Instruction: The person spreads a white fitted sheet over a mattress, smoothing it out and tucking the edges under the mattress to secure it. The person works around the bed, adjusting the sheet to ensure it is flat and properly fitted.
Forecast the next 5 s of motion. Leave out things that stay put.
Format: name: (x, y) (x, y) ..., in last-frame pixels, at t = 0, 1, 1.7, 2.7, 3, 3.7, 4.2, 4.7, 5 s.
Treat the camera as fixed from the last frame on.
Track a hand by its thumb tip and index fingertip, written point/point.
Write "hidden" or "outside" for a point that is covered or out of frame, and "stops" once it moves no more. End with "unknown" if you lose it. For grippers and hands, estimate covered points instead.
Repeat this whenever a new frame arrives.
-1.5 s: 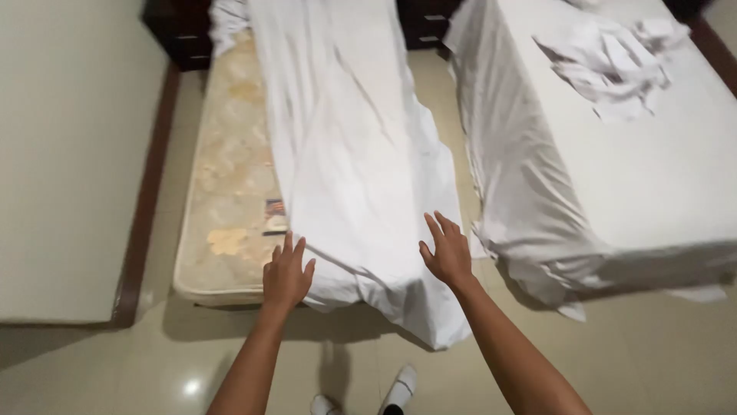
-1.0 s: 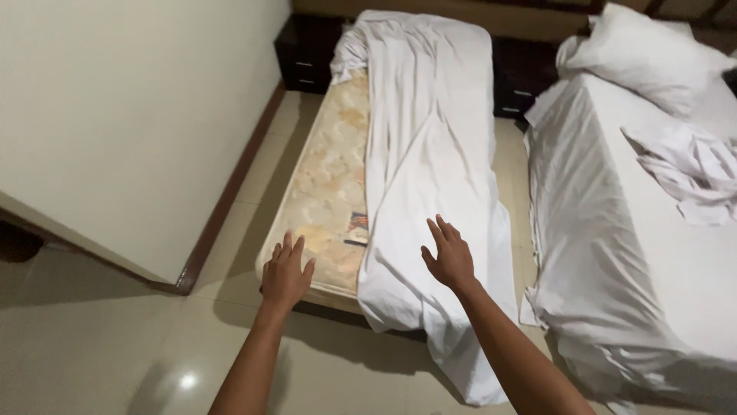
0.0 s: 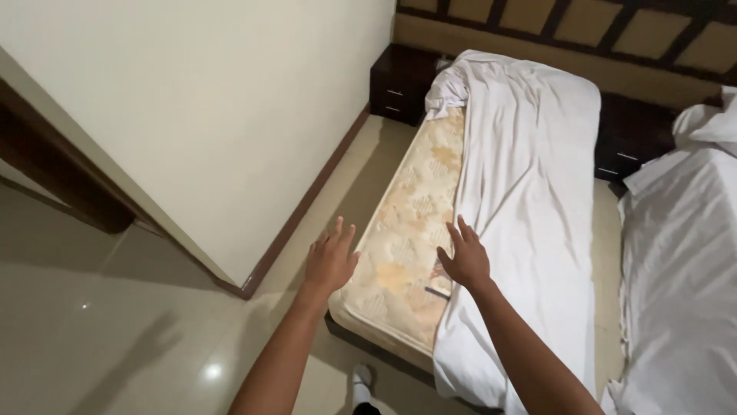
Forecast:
left hand: (357, 255)/(351, 226) (321, 159)/(319, 138) (300, 144)/(301, 125) (347, 105)/(350, 89) (365, 99)/(368, 83) (385, 86)/(391, 74) (407, 104)/(415, 94) (427, 130)/(435, 123) (437, 128)/(445, 120)
right hand: (439, 250)/(449, 221) (419, 178)/(433, 156) (399, 169)/(415, 149) (431, 134)/(447, 118) (439, 127)/(456, 112) (441, 124)/(459, 111) (451, 135)/(467, 126) (452, 149)/(464, 144) (448, 149)/(460, 142)

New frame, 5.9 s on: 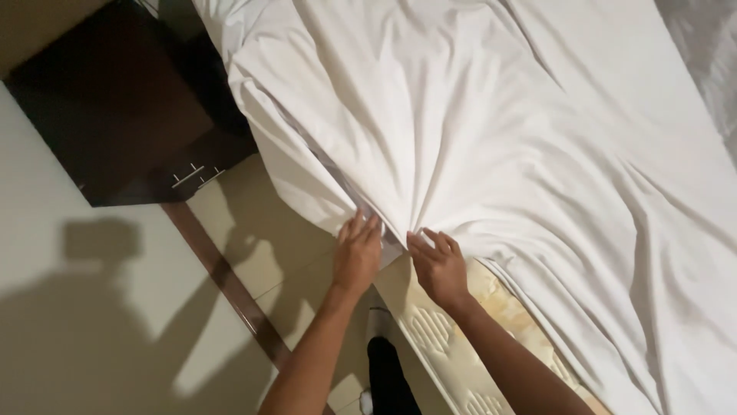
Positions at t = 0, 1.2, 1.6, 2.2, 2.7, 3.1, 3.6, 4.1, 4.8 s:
left hand: (377, 237)/(378, 223) outside outside outside outside outside outside outside outside
right hand: (417, 255)/(409, 243) outside outside outside outside outside outside outside outside

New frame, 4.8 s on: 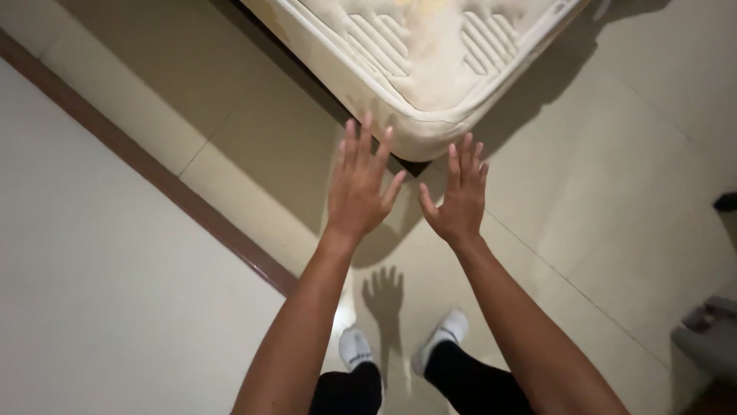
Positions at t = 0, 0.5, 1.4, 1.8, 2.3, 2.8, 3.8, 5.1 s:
stained cream mattress: (397, 40) (404, 76) (400, 56) (397, 23) outside outside outside outside
left hand: (405, 175)/(390, 126) (404, 145)/(399, 109) (399, 158)/(394, 126) (422, 129)/(418, 97) (434, 128)/(429, 90) (444, 149)/(440, 81) (367, 144)/(348, 76) outside
right hand: (421, 187)/(454, 143) (382, 178)/(432, 165) (412, 191)/(441, 167) (429, 167)/(458, 143) (439, 162)/(469, 137) (452, 128)/(463, 94) (469, 154)/(478, 85) outside

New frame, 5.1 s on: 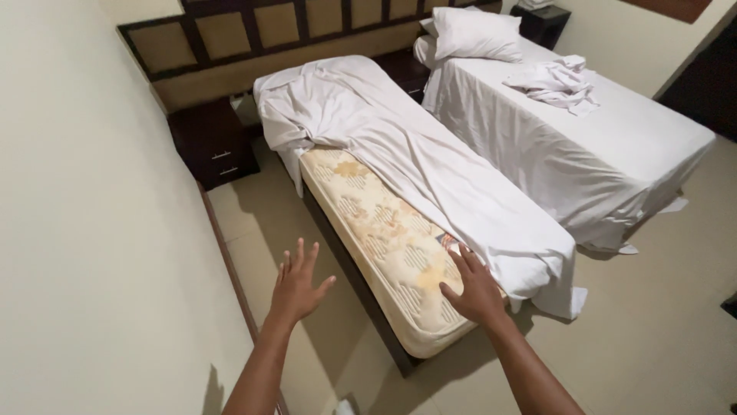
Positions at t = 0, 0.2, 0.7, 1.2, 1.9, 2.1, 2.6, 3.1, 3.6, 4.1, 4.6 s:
white bed sheet: (409, 156) (409, 156) (409, 156) (409, 156) (409, 156) (409, 156) (409, 156) (409, 156) (392, 149) (383, 146) (372, 136)
left hand: (333, 279)/(315, 244) (324, 252)/(308, 222) (316, 198)/(302, 174) (317, 162)/(300, 142) (305, 146)/(288, 129) (299, 142)/(284, 127) (304, 145)/(292, 133) (319, 170)/(307, 162) (322, 173)/(313, 162) (320, 173)/(311, 161) (317, 170)/(315, 168)
right hand: (443, 286)/(453, 250) (427, 263)/(435, 231) (409, 196)/(414, 169) (397, 149)/(400, 127) (380, 126)/(380, 107) (372, 124)/(374, 105) (355, 136)/(356, 119) (339, 162)/(334, 144) (338, 161)/(329, 155) (352, 145)/(348, 134) (328, 167)/(322, 155)

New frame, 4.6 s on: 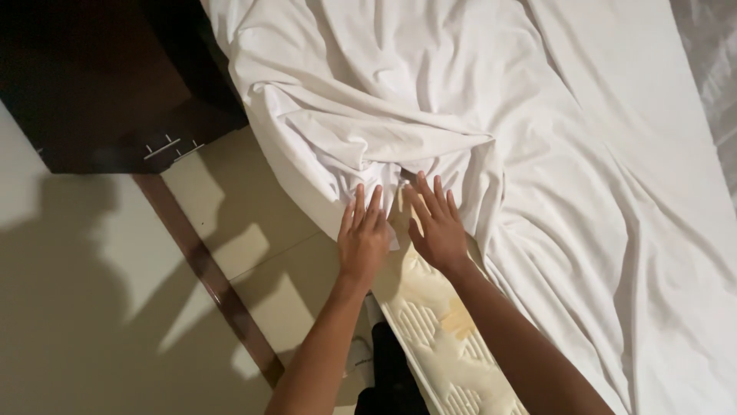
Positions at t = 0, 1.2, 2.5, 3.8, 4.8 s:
white bed sheet: (570, 213) (567, 220) outside outside outside
left hand: (382, 220)/(379, 209) (371, 233)/(370, 219) (450, 314)/(452, 300) outside outside
right hand: (411, 222)/(406, 188) (426, 215)/(417, 201) (472, 278)/(472, 246) outside/(606, 409) (512, 410)/(550, 374)

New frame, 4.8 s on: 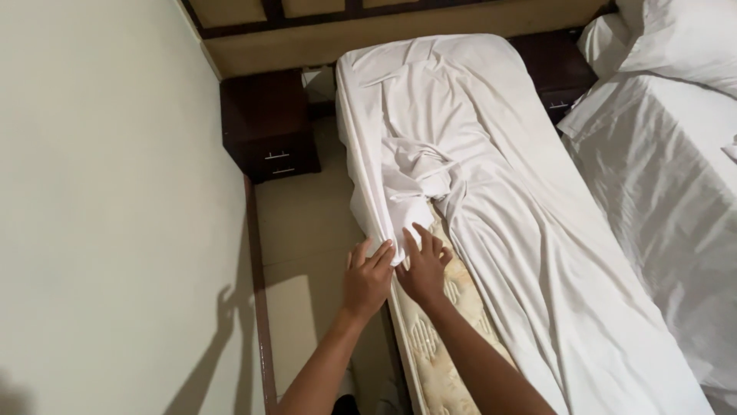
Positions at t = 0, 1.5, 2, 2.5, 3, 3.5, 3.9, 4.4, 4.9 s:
white bed sheet: (501, 213) (517, 225) (519, 218) (521, 225) (522, 236) (517, 230) (526, 234) (516, 242) (517, 233)
left hand: (389, 264)/(392, 247) (418, 295)/(415, 256) (400, 283)/(406, 268) (370, 283)/(374, 267) (435, 294)/(440, 273) (411, 293)/(413, 282) (388, 282)/(391, 272) (420, 288)/(429, 269) (421, 291)/(428, 272)
right hand: (400, 265)/(405, 231) (418, 293)/(418, 260) (447, 261)/(447, 246) (476, 283)/(469, 255) (452, 297)/(449, 270) (500, 272)/(496, 255) (495, 280)/(491, 268) (431, 295)/(427, 279) (432, 276)/(435, 252)

